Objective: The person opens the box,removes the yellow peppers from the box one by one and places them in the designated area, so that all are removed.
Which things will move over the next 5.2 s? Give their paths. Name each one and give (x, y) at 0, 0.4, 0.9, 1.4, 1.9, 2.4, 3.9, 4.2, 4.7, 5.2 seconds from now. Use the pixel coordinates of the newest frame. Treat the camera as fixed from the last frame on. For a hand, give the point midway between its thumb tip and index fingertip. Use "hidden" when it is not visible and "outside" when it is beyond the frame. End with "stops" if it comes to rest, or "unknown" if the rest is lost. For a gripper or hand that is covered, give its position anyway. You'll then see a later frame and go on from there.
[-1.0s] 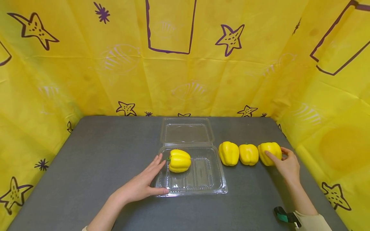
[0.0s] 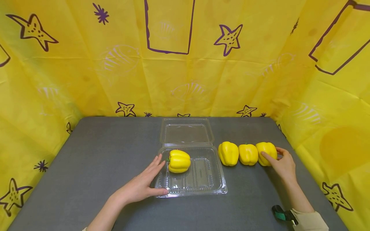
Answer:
right hand: (270, 151) (271, 152) (272, 145) (245, 142) (218, 151) (194, 158) (179, 161) stops

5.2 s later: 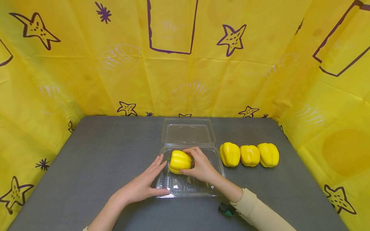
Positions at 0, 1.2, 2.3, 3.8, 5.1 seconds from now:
yellow bell pepper: (180, 162) (190, 158) (221, 154) (254, 153) (288, 153)
right hand: (179, 163) (191, 159) (223, 155) (259, 153) (293, 156)

